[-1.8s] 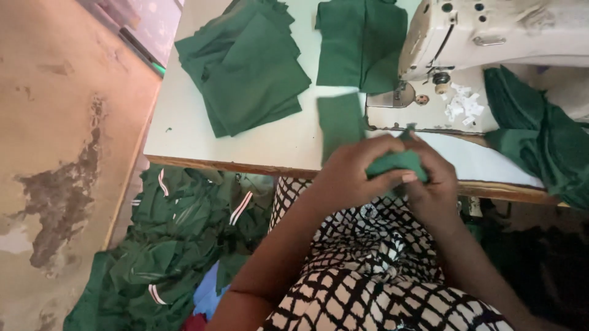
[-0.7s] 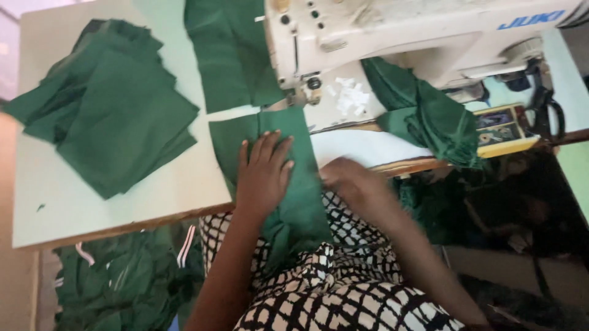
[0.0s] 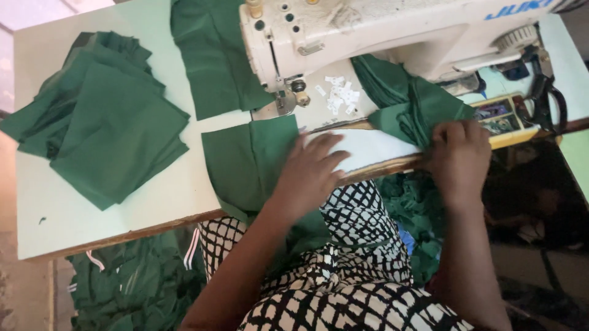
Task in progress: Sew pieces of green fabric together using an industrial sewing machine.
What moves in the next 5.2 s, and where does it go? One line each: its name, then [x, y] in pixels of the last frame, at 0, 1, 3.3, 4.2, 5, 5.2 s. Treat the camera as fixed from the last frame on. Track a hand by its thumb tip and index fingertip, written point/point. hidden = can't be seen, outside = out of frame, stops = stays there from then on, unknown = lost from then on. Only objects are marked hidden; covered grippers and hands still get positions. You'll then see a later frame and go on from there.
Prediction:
long green fabric panel: [258, 175] [258, 175] [288, 173] [262, 143] [264, 144] [260, 140]
small green fabric piece: [442, 120] [331, 151] [284, 113] [264, 86] stops
left hand: [341, 171]/[350, 154] [332, 149]/[328, 156] [310, 129]/[294, 100] [300, 161]/[304, 154] [302, 159]/[299, 164] [302, 159]/[292, 154]
right hand: [439, 138]/[438, 134] [334, 156]/[343, 147] unknown

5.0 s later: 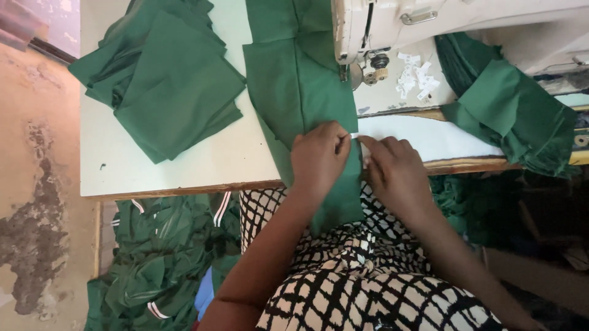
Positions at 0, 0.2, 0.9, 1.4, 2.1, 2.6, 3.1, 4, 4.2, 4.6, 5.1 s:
long green fabric panel: [308, 115] [305, 111] [307, 96] [310, 53] [303, 68] [298, 60] [300, 55] [290, 13] [297, 31] [293, 12] [270, 3]
small green fabric piece: [492, 97] [492, 97] [492, 97] [498, 86] [347, 151] [345, 132] [347, 129] [324, 65] [336, 96] [326, 63] [307, 65]
small white label: [354, 136] [351, 136] [343, 75] [341, 66] [337, 54] stops
left hand: [345, 137]/[341, 141] [345, 137]/[336, 130] [337, 75]/[319, 44] [351, 129]/[347, 95] [341, 150]/[334, 149] [364, 140]/[361, 123] [357, 143]/[355, 121] [342, 82]/[345, 45] [346, 112]/[347, 65] [340, 68]/[336, 24] [215, 103]/[216, 97]
right hand: [365, 157]/[362, 142] [357, 162]/[358, 139] [347, 108]/[353, 81] [504, 98]/[518, 94] [369, 134]/[363, 125] [355, 100]/[353, 94] [372, 109]/[359, 99] [551, 103]/[548, 92] [547, 103]/[559, 95] [412, 135]/[418, 108] [378, 142]/[370, 127]

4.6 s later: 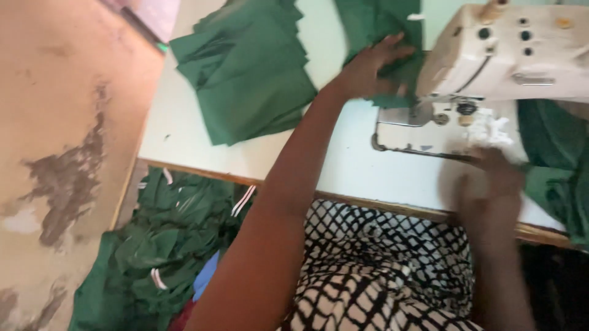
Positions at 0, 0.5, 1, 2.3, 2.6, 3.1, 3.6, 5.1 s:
long green fabric panel: [382, 28] [387, 11] stops
long green fabric panel: [258, 83] [254, 81] [344, 167] [342, 188] [345, 180] [347, 167] stops
small green fabric piece: hidden hidden hidden outside outside outside [459, 204] [395, 131]
left hand: [405, 91]/[413, 49] [277, 96]/[280, 90] [415, 206]/[416, 182] [363, 159]/[363, 124] [376, 157]/[372, 113] [469, 205]/[486, 192] [460, 193]/[419, 195] [385, 137]/[372, 128]
right hand: [467, 175]/[482, 149] [430, 172]/[425, 156] [412, 192]/[406, 175] [549, 216]/[568, 201] [587, 201]/[585, 200] [576, 198]/[580, 190] [468, 205]/[491, 176] [394, 162]/[395, 156]

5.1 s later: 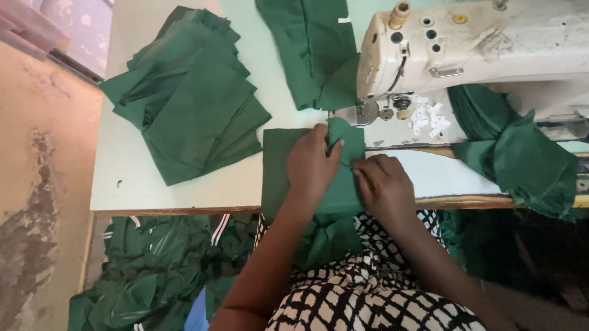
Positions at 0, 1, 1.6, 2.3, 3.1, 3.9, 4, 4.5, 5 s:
long green fabric panel: [311, 188] [325, 176] [322, 173] [319, 154] [313, 153] stops
small green fabric piece: [346, 143] [344, 113] [343, 109] [337, 78] stops
small white label: hidden hidden hidden hidden [398, 162] [358, 159] [357, 160] [356, 159] [360, 162]
left hand: [341, 146]/[327, 140] [362, 131]/[354, 102] [362, 130]/[354, 98] [359, 178]/[363, 155] [379, 159]/[389, 146] [352, 157]/[355, 153] [349, 156]/[353, 151] [350, 159]/[348, 156] [353, 160]/[348, 154]

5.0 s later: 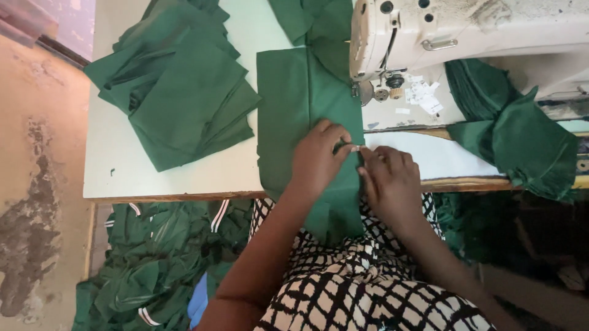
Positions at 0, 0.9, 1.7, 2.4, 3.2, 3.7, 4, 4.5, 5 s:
long green fabric panel: [310, 138] [312, 94] [305, 79] [301, 74] [301, 45] [293, 30] [299, 43] [302, 41] [295, 12]
small green fabric piece: hidden [530, 146] [371, 191] [346, 153] [342, 116] [326, 85] [334, 106] [320, 63] [320, 63]
small white label: [357, 148] hidden [315, 5] stops
left hand: [351, 147]/[346, 140] [341, 94]/[331, 57] [374, 173]/[378, 164] [355, 153]/[354, 131] [354, 131]/[355, 102] [346, 97]/[347, 62] [347, 119]/[349, 77] [304, 44]/[303, 18] [224, 96]/[223, 95]
right hand: [359, 167]/[364, 154] [379, 141]/[380, 120] [388, 169]/[388, 160] [356, 117]/[354, 111] [368, 110]/[360, 92] unknown

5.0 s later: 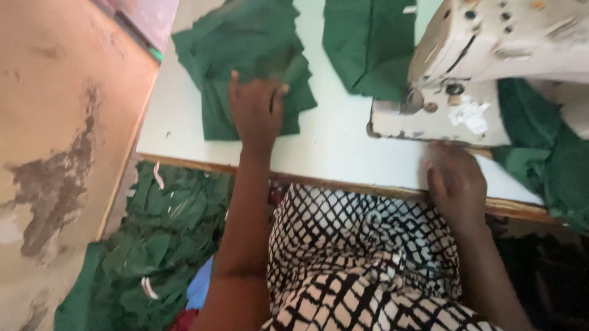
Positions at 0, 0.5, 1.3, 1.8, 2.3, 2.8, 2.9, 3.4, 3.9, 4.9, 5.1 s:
long green fabric panel: [258, 74] [445, 196] [365, 166] [366, 151] [384, 140] [384, 140] [387, 157] [368, 164] [364, 169] [366, 152] [363, 159]
small green fabric piece: hidden hidden [564, 157] [525, 191] [417, 190] [418, 172] [402, 145] [393, 145] [395, 146] [387, 104] [383, 121]
small green fabric piece: hidden hidden hidden hidden hidden [528, 178] outside [576, 160] stops
left hand: [284, 87]/[283, 86] [383, 170]/[391, 145] [378, 153]/[381, 126] [402, 177]/[418, 144] [425, 205]/[433, 168] [406, 153]/[404, 139] [390, 140]/[389, 125] [381, 134]/[378, 113] [386, 129]/[390, 116] [400, 119]/[395, 91] [396, 138]/[393, 104]
right hand: [435, 163]/[433, 142] [422, 187]/[413, 174] [548, 189]/[557, 170] [513, 196]/[503, 182] [440, 193]/[437, 185] [575, 170]/[570, 170] outside [389, 182]/[402, 167] [397, 174]/[403, 172] outside outside

